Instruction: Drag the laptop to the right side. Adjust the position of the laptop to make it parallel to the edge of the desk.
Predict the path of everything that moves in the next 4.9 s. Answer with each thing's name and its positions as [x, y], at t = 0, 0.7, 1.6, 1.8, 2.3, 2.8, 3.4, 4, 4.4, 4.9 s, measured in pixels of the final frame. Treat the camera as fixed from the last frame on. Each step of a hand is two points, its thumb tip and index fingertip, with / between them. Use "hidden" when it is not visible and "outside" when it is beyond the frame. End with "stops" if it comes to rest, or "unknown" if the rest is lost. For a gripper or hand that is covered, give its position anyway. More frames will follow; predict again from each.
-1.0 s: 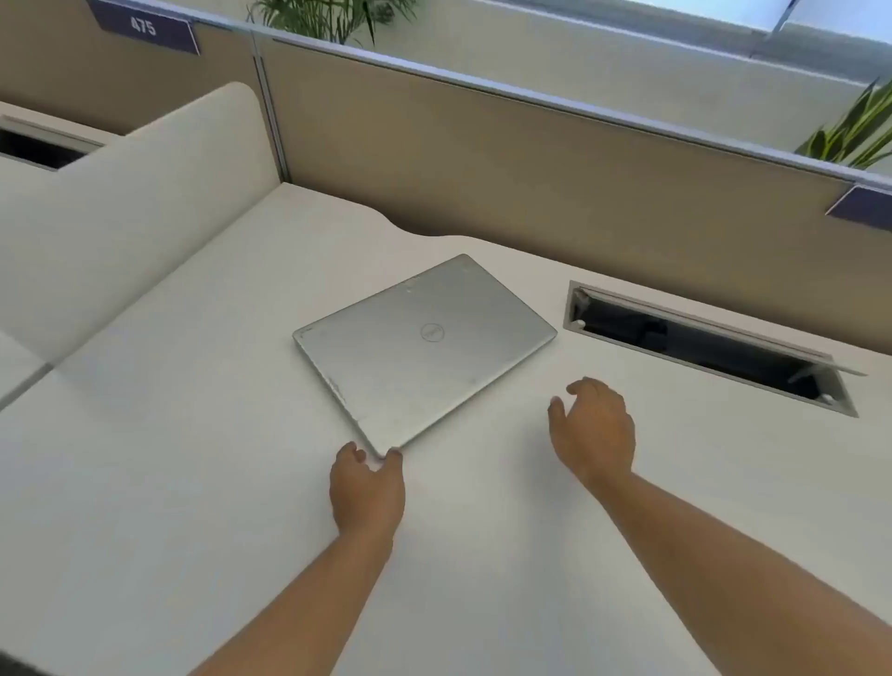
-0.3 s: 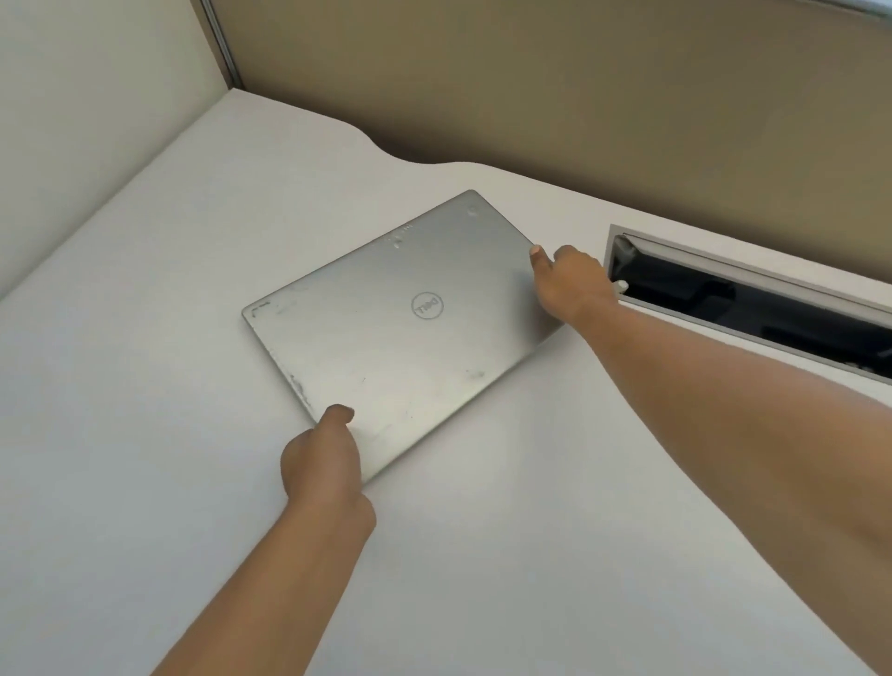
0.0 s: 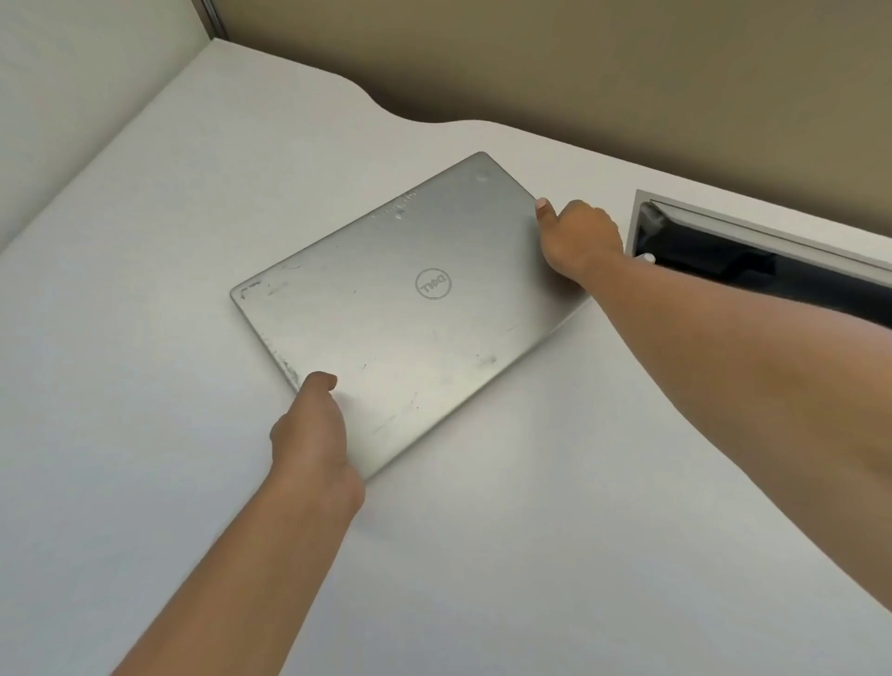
silver Dell laptop: [422, 298] [502, 406] [586, 619] [585, 618] [582, 620] [580, 615] [576, 613] [580, 613] [580, 617] [584, 627]
left hand: [331, 376]/[321, 392] [321, 494]/[394, 519] [355, 661]/outside [364, 666]/[409, 670] outside [450, 612]/[364, 589] [474, 588]/[376, 594] [476, 528]/[385, 482] [479, 524]/[397, 478] [469, 543]/[379, 497]
right hand: [543, 200]/[567, 225] [649, 259]/[664, 294] [795, 492]/[783, 556] [782, 502]/[780, 560] [777, 524]/[776, 562] [756, 529]/[776, 534] [746, 525]/[774, 536] [777, 628]/[811, 673] [770, 646]/outside [774, 657]/outside

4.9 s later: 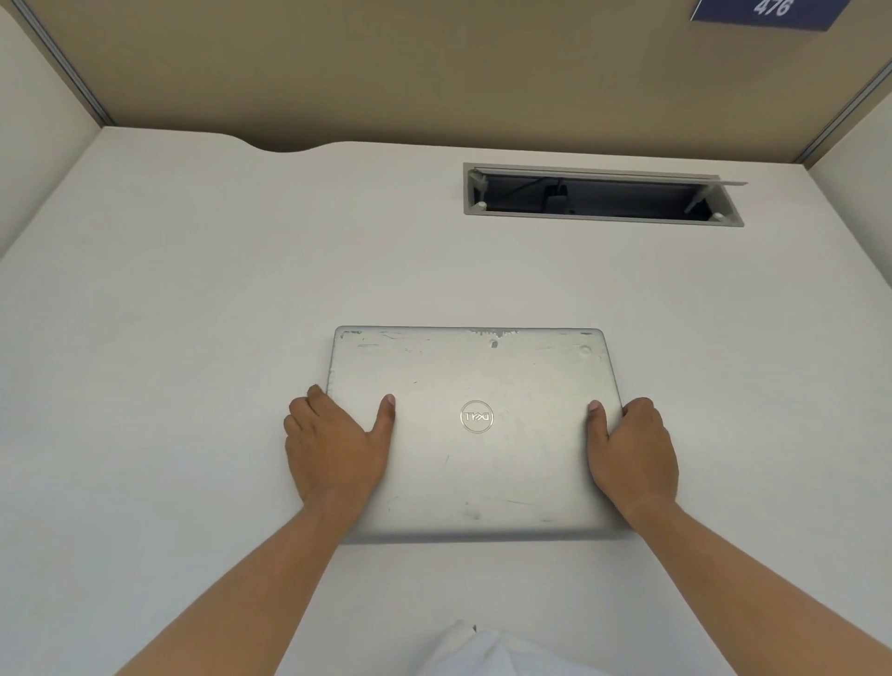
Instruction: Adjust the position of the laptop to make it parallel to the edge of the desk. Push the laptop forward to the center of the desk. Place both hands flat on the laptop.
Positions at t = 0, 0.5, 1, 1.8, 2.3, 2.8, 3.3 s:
silver Dell laptop: [477, 426] [477, 426] [474, 416] [466, 292] [467, 283] stops
left hand: [387, 400]/[318, 397] [388, 398]/[329, 414] [393, 383]/[323, 395] [397, 259]/[338, 280] [404, 250]/[346, 269] [391, 249]/[342, 262] [437, 248]/[431, 224]
right hand: [598, 404]/[625, 423] [598, 404]/[624, 422] [581, 388]/[624, 417] [574, 273]/[598, 296] [571, 267]/[595, 288] [568, 263]/[596, 275] [508, 258]/[513, 225]

